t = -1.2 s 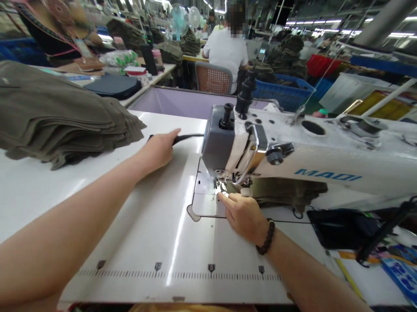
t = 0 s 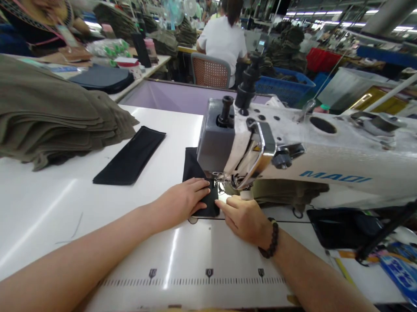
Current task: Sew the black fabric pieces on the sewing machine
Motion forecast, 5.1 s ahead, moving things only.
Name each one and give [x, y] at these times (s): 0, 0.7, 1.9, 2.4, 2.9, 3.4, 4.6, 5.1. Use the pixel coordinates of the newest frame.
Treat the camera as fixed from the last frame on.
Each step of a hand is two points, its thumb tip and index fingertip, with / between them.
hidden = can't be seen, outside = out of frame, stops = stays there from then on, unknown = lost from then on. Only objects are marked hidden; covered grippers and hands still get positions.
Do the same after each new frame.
black folded fabric piece: [197, 180] [200, 180] [199, 175] [196, 172] [194, 162] [192, 156] [172, 195] [173, 182]
left hand: [206, 204]/[210, 193] [208, 210]/[210, 192] [208, 202]/[209, 189] [208, 209]/[211, 207] [209, 195]/[211, 196] [209, 194]/[209, 193] [209, 219]/[202, 224] [211, 202]/[208, 205]
right hand: [225, 211]/[219, 210] [231, 213]/[225, 218] [224, 214]/[216, 210] [223, 215]/[214, 210] [225, 205]/[215, 194] [225, 204]/[215, 192] [222, 219]/[218, 221] [225, 209]/[215, 198]

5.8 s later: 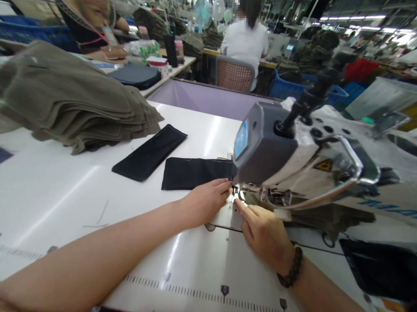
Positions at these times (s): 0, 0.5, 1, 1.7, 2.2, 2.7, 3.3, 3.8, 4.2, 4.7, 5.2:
black folded fabric piece: [197, 173] [229, 125] hidden hidden hidden hidden hidden hidden hidden hidden hidden
olive fabric panel with black backing: hidden hidden [297, 214] [302, 212] [309, 221] outside [194, 278] [198, 247] [195, 250] [198, 242] [196, 243]
left hand: [229, 202]/[232, 197] [213, 185]/[219, 171] [183, 224]/[194, 217] [189, 209]/[201, 189] [207, 249]/[232, 235] [230, 307]/outside [132, 289]/[157, 288] [136, 266]/[158, 251] [141, 262]/[152, 257] [150, 246]/[162, 225] [152, 245]/[161, 222]
right hand: [247, 218]/[235, 201] [244, 223]/[232, 208] [291, 217]/[290, 216] [299, 206]/[290, 213] [333, 232]/[326, 244] outside outside outside [250, 296]/[245, 279] [241, 256]/[245, 229] [238, 253]/[236, 248]

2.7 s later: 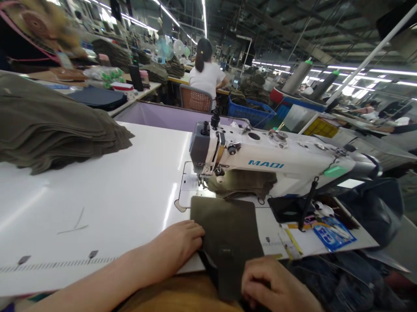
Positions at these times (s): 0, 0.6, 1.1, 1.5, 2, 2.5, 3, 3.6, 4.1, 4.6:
olive fabric panel with black backing: [226, 241] [171, 243] [173, 224] [171, 222] [172, 219] [171, 221] stops
left hand: [198, 249]/[202, 254] [120, 259]/[142, 256] [121, 245]/[140, 233] [127, 238]/[134, 238] [133, 230]/[141, 216] [134, 228]/[140, 214] [134, 230]/[139, 212] stops
right hand: [245, 287]/[244, 307] [233, 287]/[215, 272] [226, 277]/[215, 271] [210, 237]/[207, 231] [204, 220]/[207, 204] [202, 219]/[202, 220] [203, 217]/[202, 215] stops

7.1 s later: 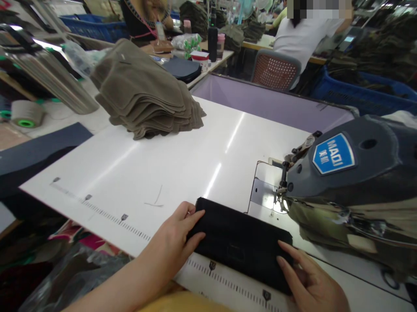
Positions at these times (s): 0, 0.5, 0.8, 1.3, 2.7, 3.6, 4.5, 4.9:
olive fabric panel with black backing: [239, 243] [238, 241] [239, 241] [236, 234] [265, 194] [266, 188] [263, 182] [260, 169]
left hand: [199, 228]/[207, 213] [203, 220]/[205, 212] [209, 224]/[221, 220] [238, 240]/[239, 221] [271, 213]/[270, 202] [274, 208]/[270, 198] unknown
right hand: [281, 260]/[278, 244] [283, 256]/[277, 243] [282, 256]/[264, 237] [236, 249]/[243, 221] [281, 234]/[277, 225] [279, 225]/[276, 211] [282, 232]/[277, 222] [279, 221]/[276, 208]

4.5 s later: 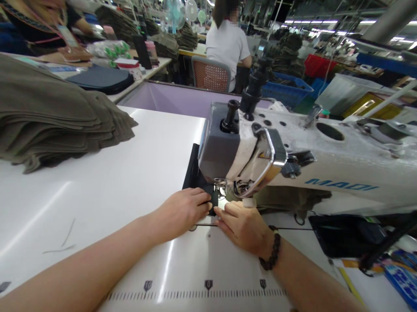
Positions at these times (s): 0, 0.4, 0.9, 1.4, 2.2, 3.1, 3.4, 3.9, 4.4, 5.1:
olive fabric panel with black backing: [197, 179] [193, 168] [192, 162] [191, 160] [170, 212] [171, 184] [171, 178] [172, 174] [179, 211] [200, 189]
right hand: [217, 220]/[215, 213] [218, 210]/[215, 199] [218, 208]/[216, 200] [218, 208]/[216, 200] [215, 238]/[221, 232] [218, 212]/[214, 202] [217, 213]/[214, 200] [217, 212]/[215, 200] [217, 214]/[215, 202] [217, 221]/[215, 213]

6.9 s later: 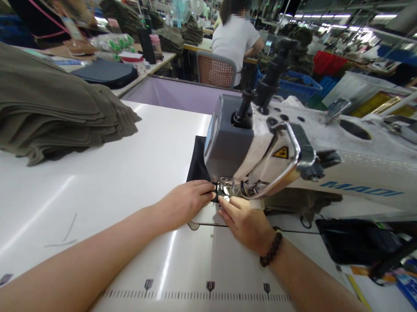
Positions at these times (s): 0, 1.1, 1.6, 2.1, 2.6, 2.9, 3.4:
olive fabric panel with black backing: [199, 168] [169, 194] [172, 202] [172, 199] [176, 180] [177, 173] [180, 171]
left hand: [212, 201]/[213, 202] [215, 208]/[210, 204] [216, 214]/[209, 211] [212, 226]/[208, 228] [215, 205]/[214, 206] [213, 197]/[213, 201] [208, 203]/[214, 198]
right hand: [221, 211]/[218, 201] [224, 207]/[218, 200] [228, 211]/[218, 205] [228, 223]/[220, 222] [229, 212]/[218, 200] stops

